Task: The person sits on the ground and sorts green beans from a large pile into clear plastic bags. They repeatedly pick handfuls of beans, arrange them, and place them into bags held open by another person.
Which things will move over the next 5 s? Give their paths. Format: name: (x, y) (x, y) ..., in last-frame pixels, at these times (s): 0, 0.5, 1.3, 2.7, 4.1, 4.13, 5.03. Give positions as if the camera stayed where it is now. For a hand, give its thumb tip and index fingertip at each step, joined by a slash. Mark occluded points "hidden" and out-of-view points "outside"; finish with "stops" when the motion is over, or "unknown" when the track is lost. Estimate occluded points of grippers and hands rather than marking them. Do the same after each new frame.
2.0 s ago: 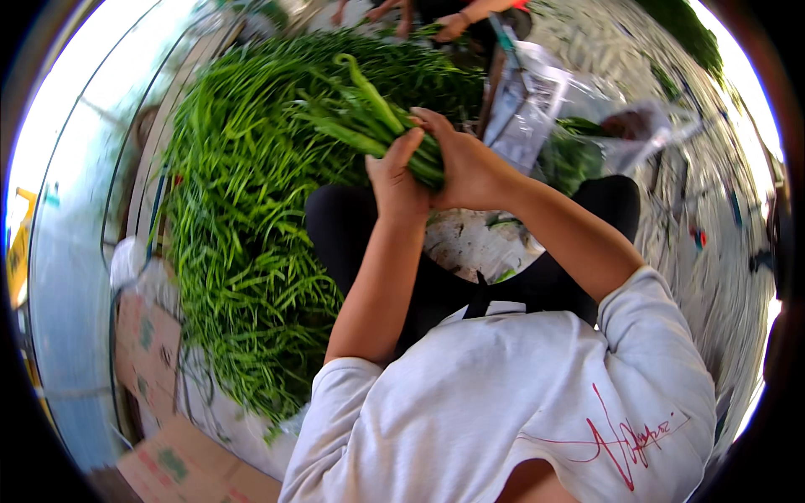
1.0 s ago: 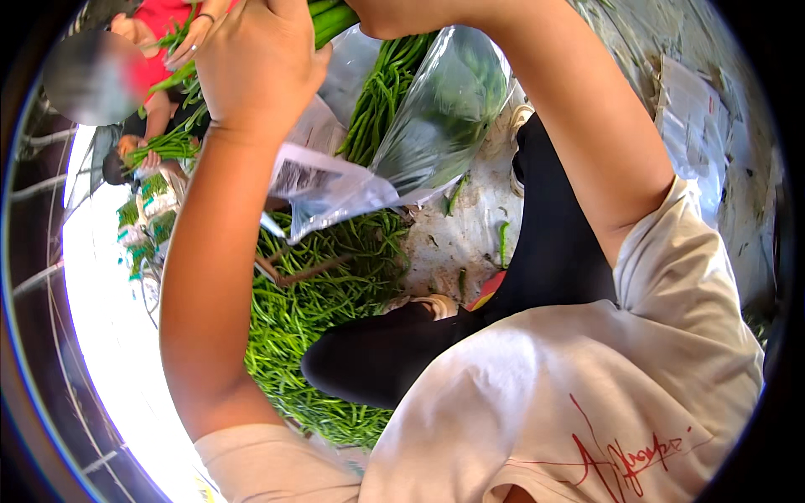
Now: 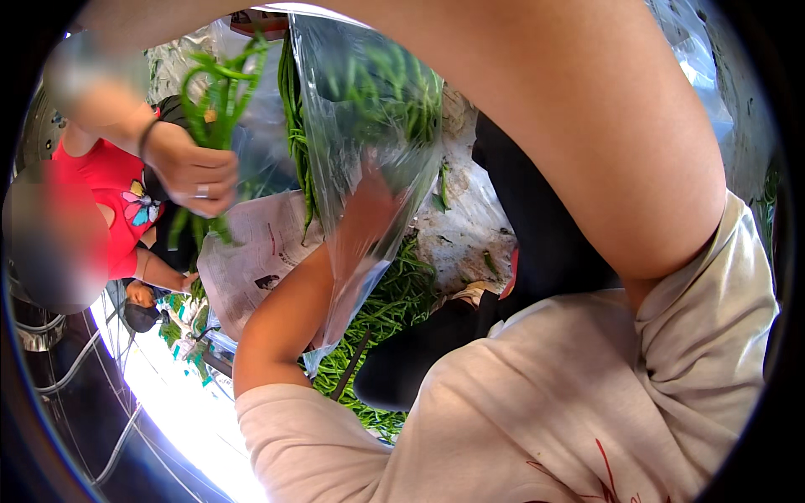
thick bundle of long green peppers: (377, 101) (372, 117) (287, 395) hidden hidden hidden hidden
clear plastic bag of peppers: (374, 141) (362, 164) (291, 397) hidden hidden hidden hidden
bunch of straight green peppers: hidden hidden hidden (414, 289) (371, 326) (369, 325) (370, 334)
handful of curled green peppers: hidden hidden hidden hidden (411, 299) (410, 303) (373, 244)
left hand: (411, 193)/(385, 157) (403, 184)/(383, 163) (262, 433)/(241, 385) (431, 298)/(422, 287) (376, 335)/(377, 317) (374, 336)/(374, 315) (376, 334)/(376, 326)
right hand: (154, 1)/outside (140, 14)/(133, 8) (146, 296)/(134, 283) (407, 281)/(408, 274) (405, 300)/(413, 298) (404, 305)/(413, 303) (382, 250)/(380, 240)

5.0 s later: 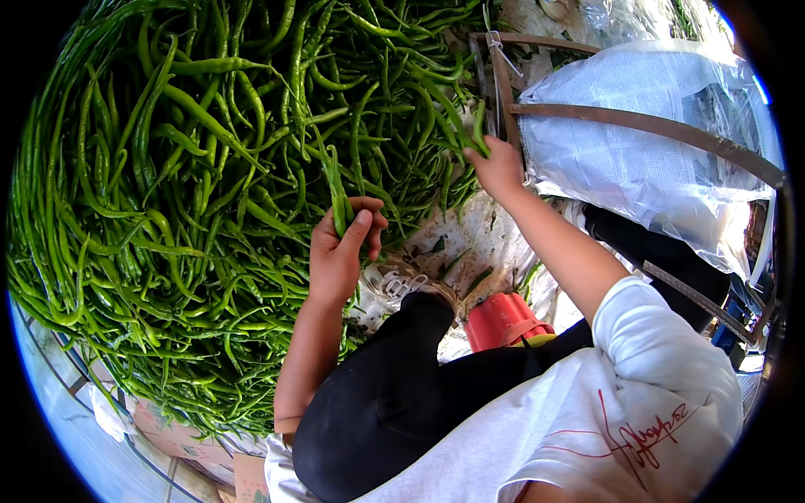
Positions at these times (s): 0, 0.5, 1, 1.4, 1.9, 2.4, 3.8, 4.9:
bunch of straight green peppers: (338, 199) (436, 241) (323, 192) (318, 199) (318, 206) (324, 209) (349, 181) (320, 199)
handful of curled green peppers: (465, 132) (538, 244) (486, 78) (487, 74) (480, 125) (477, 135) (504, 164) (485, 120)
left hand: (367, 213)/(376, 201) (435, 239)/(466, 185) (328, 182)/(334, 151) (328, 198)/(331, 173) (335, 201)/(332, 184) (344, 204)/(340, 190) (399, 203)/(390, 179) (354, 209)/(340, 181)
right hand: (468, 150)/(473, 142) (528, 218)/(529, 213) (474, 87)/(486, 79) (467, 89)/(477, 90) (471, 123)/(466, 129) (466, 165)/(469, 155) (494, 163)/(500, 200) (445, 137)/(456, 141)

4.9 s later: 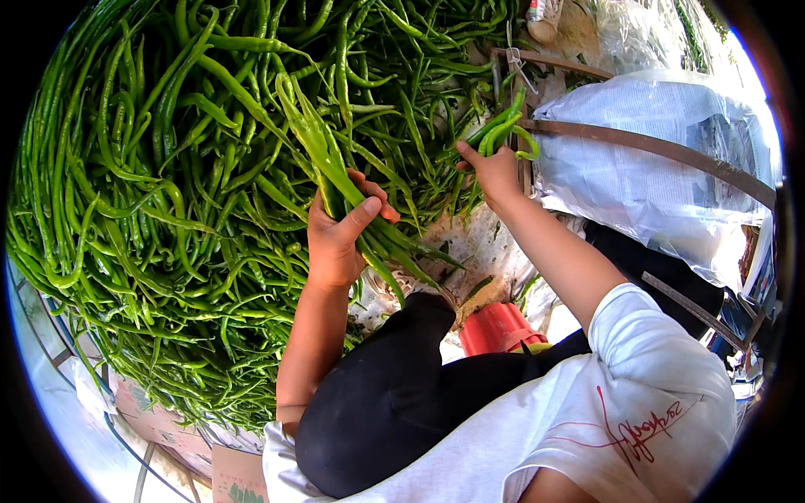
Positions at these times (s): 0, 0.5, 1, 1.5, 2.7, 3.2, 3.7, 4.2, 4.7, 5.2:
bunch of straight green peppers: (342, 189) (346, 192) (311, 210) (371, 202) (221, 328) outside (687, 193) (538, 19) (624, 108) (218, 130)
handful of curled green peppers: (499, 132) (582, 126) (488, 114) (501, 167) (522, 179) (645, 356) (641, 419) hidden hidden hidden
left hand: (375, 201)/(362, 174) (373, 197)/(362, 178) (338, 213)/(321, 165) (414, 237)/(404, 198) (204, 335)/(162, 286) unknown
right hand: (460, 145)/(470, 150) (556, 116)/(557, 102) (436, 141)/(441, 134) (484, 205)/(479, 207) (526, 212)/(491, 207) (626, 395)/(606, 368) (630, 428)/(625, 420) (397, 475)/(390, 471) (468, 459)/(471, 460) (602, 346)/(605, 334)

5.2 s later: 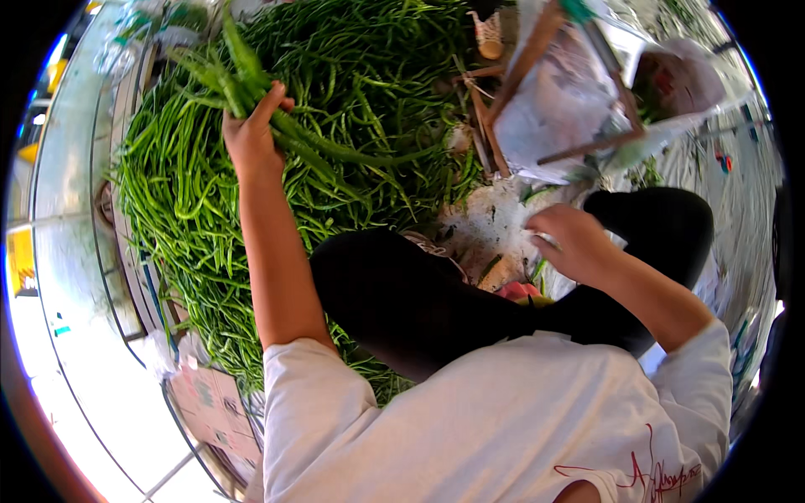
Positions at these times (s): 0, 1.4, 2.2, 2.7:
bunch of straight green peppers: (270, 119) (286, 172) (286, 181) (279, 185)
small handful of green peppers: hidden (366, 72) (359, 66) (317, 46)
left hand: (278, 87)/(261, 84) (290, 162)/(278, 156) (290, 173)/(281, 168) (280, 179)/(271, 172)
right hand: (536, 242)/(534, 230) (361, 85)/(369, 83) (343, 71)/(353, 73) (301, 30)/(308, 34)

